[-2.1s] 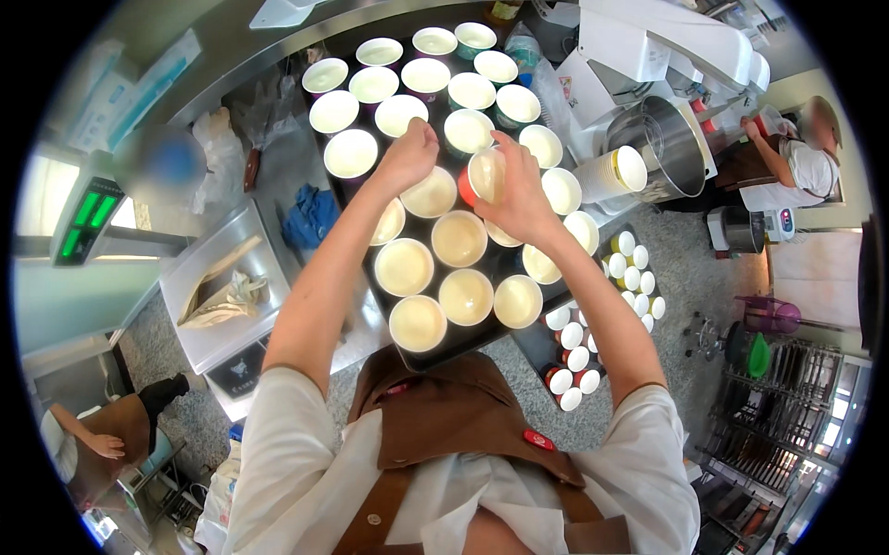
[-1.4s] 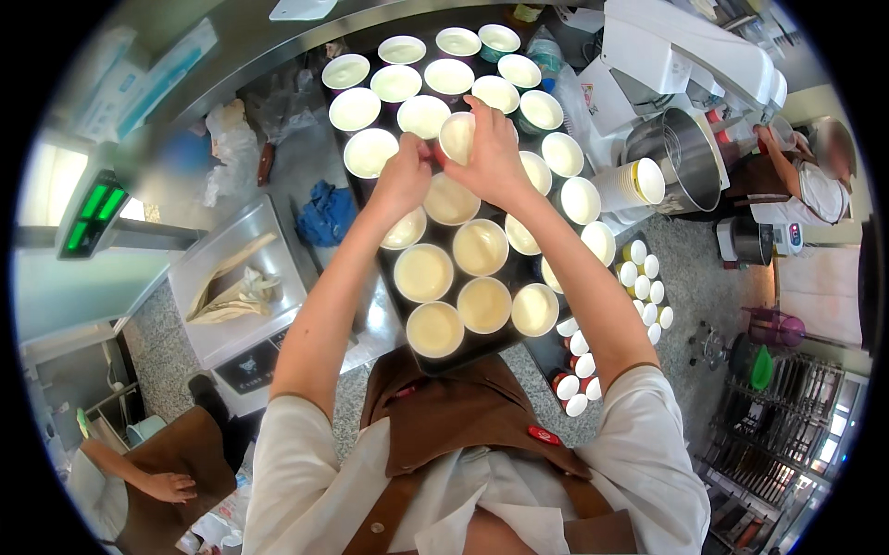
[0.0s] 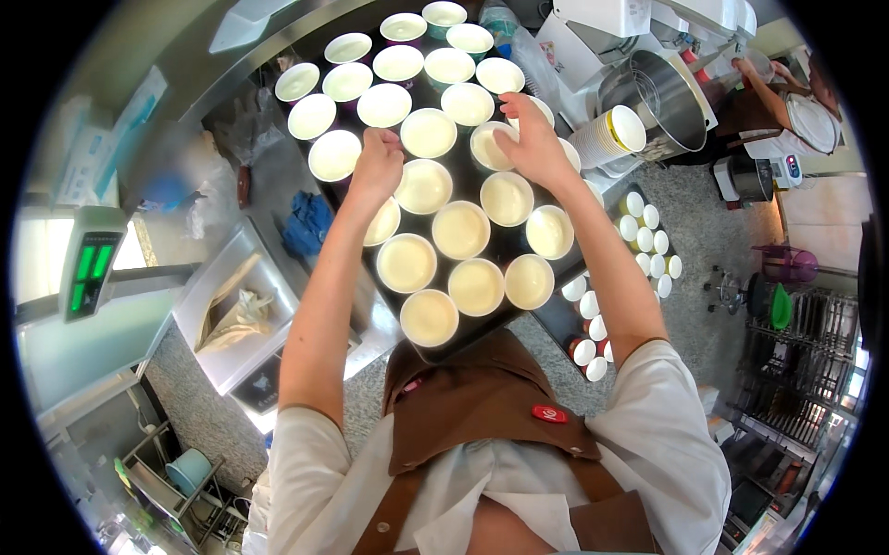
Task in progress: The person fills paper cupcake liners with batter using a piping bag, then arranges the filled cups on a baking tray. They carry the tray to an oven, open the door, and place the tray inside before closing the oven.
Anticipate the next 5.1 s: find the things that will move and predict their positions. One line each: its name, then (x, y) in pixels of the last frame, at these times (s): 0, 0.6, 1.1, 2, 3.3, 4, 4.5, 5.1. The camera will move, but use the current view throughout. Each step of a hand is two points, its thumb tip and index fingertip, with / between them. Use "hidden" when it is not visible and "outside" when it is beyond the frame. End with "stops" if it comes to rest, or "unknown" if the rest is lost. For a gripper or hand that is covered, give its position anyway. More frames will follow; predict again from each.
paper cup of batter: (550, 232) (550, 232) (550, 232) (549, 236) (558, 246) (562, 259) stops
paper cup of batter: (588, 198) (588, 198) (588, 198) (588, 198) (588, 198) (583, 210) stops
left hand: (390, 151)/(390, 138) (390, 150)/(387, 132) (383, 305)/(381, 286) (453, 305)/(439, 282) (464, 311)/(433, 271) (457, 335)/(422, 301) (452, 340)/(422, 307) (349, 220)/(314, 201)
right hand: (487, 136)/(501, 95) (517, 135)/(544, 95) (599, 248)/(603, 216) (570, 225)/(556, 196) (546, 261)/(565, 213) (596, 216)/(611, 186) (592, 208)/(602, 177) (489, 107)/(491, 72)

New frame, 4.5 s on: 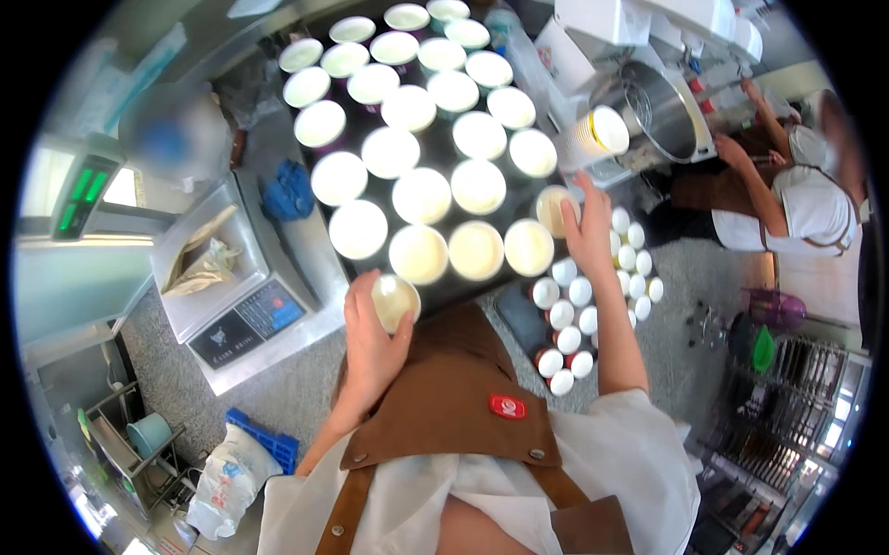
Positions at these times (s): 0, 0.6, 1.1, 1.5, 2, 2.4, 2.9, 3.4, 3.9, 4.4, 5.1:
paper cup of batter: (339, 179) (339, 179) (339, 179) (339, 179) (339, 179) (339, 179) (339, 179) (345, 176) (334, 153) stops
paper cup of batter: (358, 229) (358, 229) (358, 229) (358, 229) (358, 229) (358, 229) (358, 229) (358, 229) (358, 229) (362, 227) (349, 201)
left hand: (403, 314)/(376, 273) (323, 180)/(295, 158) (321, 65)/(288, 38) (320, 61)/(294, 28) (328, 103)/(297, 63) (322, 95)/(289, 63) (334, 141)/(307, 91) (362, 196)/(334, 123) (341, 177)/(317, 121) (360, 236)/(335, 176) (366, 247)/(347, 197)
right hand: (566, 204)/(581, 174) (473, 92)/(480, 61) (387, 39)/(385, 19) (394, 38)/(389, 17) (382, 78)/(390, 44) (392, 88)/(399, 51) (432, 97)/(426, 69) (415, 149)/(419, 109) (416, 164)/(419, 130) (435, 161)/(437, 126) (434, 184)/(427, 143)

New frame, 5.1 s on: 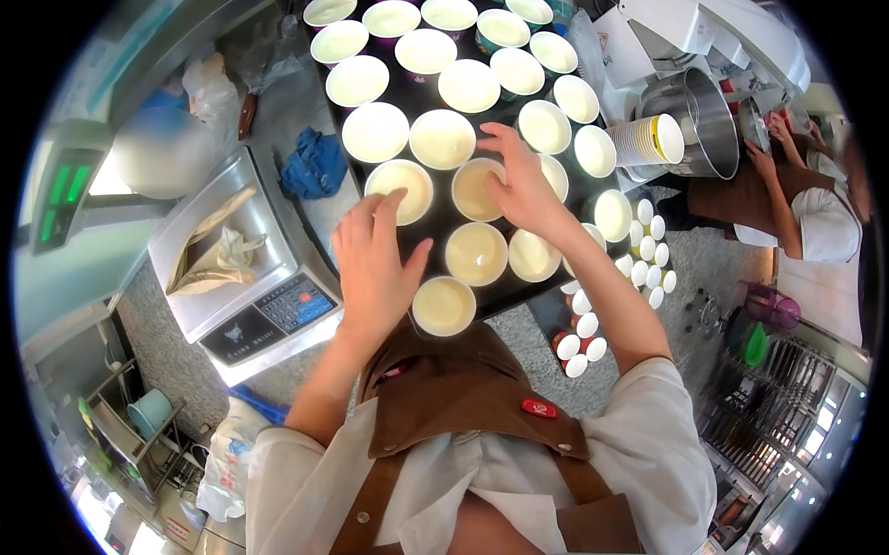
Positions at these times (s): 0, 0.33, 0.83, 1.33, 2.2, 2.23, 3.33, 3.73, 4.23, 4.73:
paper cup of batter: (476, 254) (476, 254) (477, 253) (450, 247) stops
paper cup of batter: (535, 254) (535, 254) (531, 255) (533, 252) (506, 274) stops
paper cup of batter: (546, 179) (546, 179) (546, 179) (546, 179) (541, 188) (540, 193) (541, 213) stops
paper cup of batter: (613, 215) (613, 215) (613, 215) (613, 215) (613, 215) (613, 215) (612, 219) (612, 237) stops
paper cup of batter: (545, 128) (545, 128) (545, 128) (545, 128) (545, 128) (545, 128) (545, 128) (545, 128) (542, 146) (544, 155)
paper cup of batter: (594, 150) (594, 150) (594, 150) (594, 150) (594, 150) (594, 150) (594, 150) (594, 150) (598, 180) (600, 187)
left hand: (420, 246)/(404, 192) (455, 333)/(442, 259) (455, 335)/(447, 270) (450, 333)/(435, 272) (459, 322)/(451, 265) (461, 322)/(454, 264) (529, 227)/(546, 189) (535, 167)/(548, 128) (548, 164)/(549, 106) (517, 96)/(508, 44)
right hand: (493, 177)/(488, 130) (521, 179)/(514, 133) (511, 270)/(507, 219) (530, 265)/(550, 219) (552, 200)/(571, 164) (556, 203)/(574, 168) (622, 218)/(633, 186) (614, 186)/(632, 154) (583, 195)/(613, 140) (561, 123)/(582, 72)

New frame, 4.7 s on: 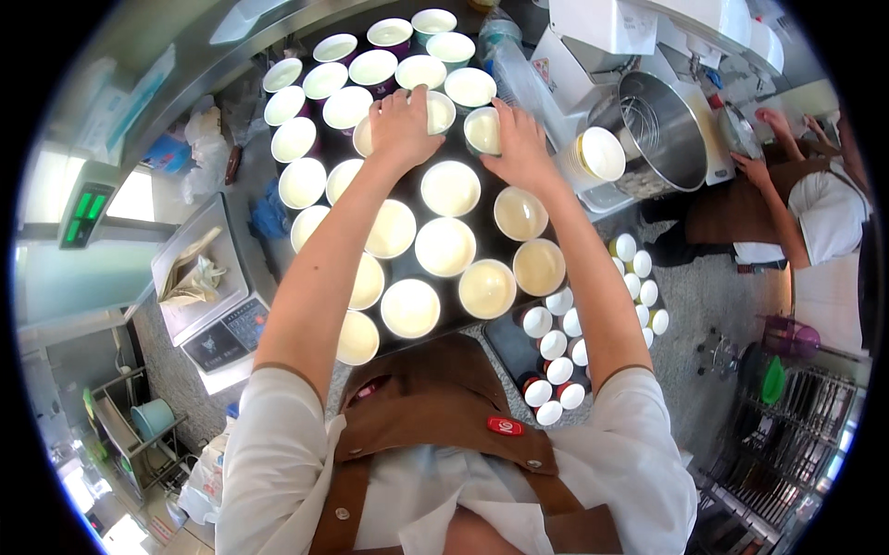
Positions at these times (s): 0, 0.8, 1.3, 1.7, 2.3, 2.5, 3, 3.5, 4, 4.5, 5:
left hand: (438, 137)/(423, 88) (390, 116)/(389, 100) (374, 66)/(376, 47) (325, 61)/(327, 48) (316, 118)/(324, 100) (312, 117)/(320, 101) (261, 107)/(266, 90) (269, 121)/(269, 106) (282, 115)/(277, 94) (313, 101)/(316, 77) (283, 105)/(283, 82)
right hand: (486, 157)/(499, 100) (480, 96)/(478, 58) (441, 76)/(421, 44) (464, 57)/(460, 28) (393, 92)/(380, 73) (391, 102)/(378, 82) (388, 71)/(379, 42) (340, 81)/(320, 57) (377, 88)/(371, 41) (386, 70)/(378, 36) (387, 62)/(378, 35)

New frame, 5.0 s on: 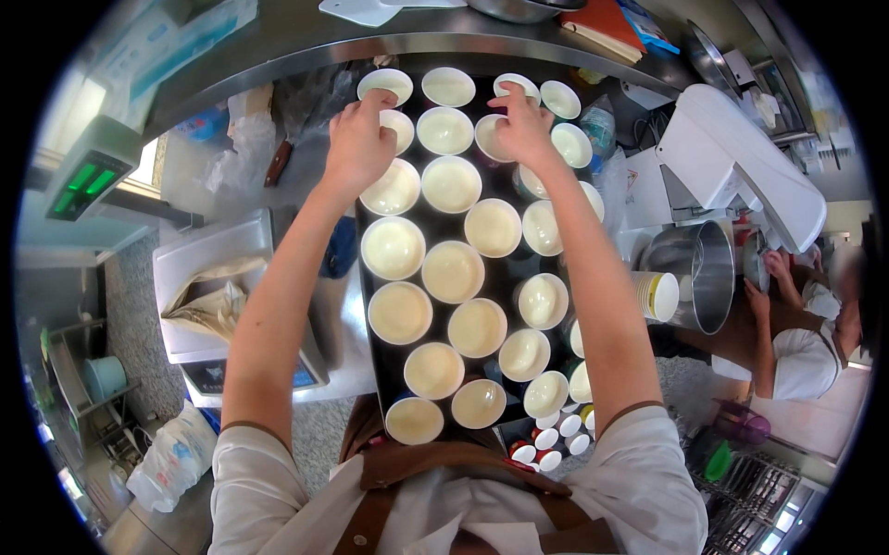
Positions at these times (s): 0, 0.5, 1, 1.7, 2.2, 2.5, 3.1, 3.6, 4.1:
left hand: (379, 130)/(389, 101) (401, 137)/(420, 109) (411, 136)/(420, 105) (402, 132)/(416, 106) (404, 132)/(420, 106) (401, 134)/(417, 107) (400, 155)/(421, 129) (401, 181)/(424, 158) (407, 180)/(427, 157)
right hand: (501, 123)/(501, 87) (560, 131)/(552, 103) (526, 178)/(517, 143) (490, 175)/(488, 145) (502, 176)/(497, 147) (535, 192)/(519, 165) (528, 209)/(523, 175) (518, 197)/(511, 163) (495, 237)/(490, 183)

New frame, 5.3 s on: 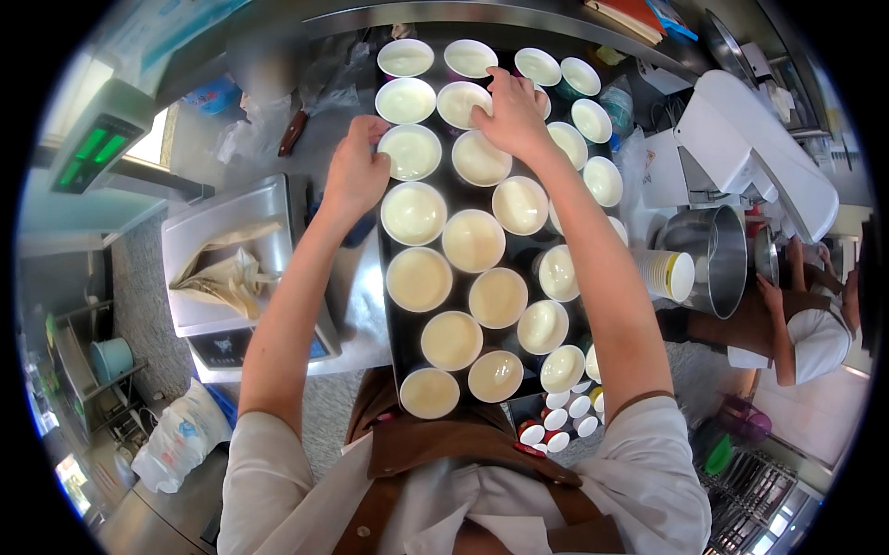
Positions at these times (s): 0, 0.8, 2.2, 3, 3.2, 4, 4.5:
left hand: (376, 155)/(379, 126) (380, 151)/(380, 126) (384, 282)/(390, 250) (384, 268)/(376, 235) (387, 249)/(373, 211) (377, 188)/(368, 156) (344, 264)/(338, 240)
right hand: (475, 110)/(491, 72) (462, 146)/(443, 116) (515, 276)/(515, 230) (486, 259)/(490, 209) (464, 262)/(464, 199) (447, 170)/(443, 124) (623, 307)/(635, 275)

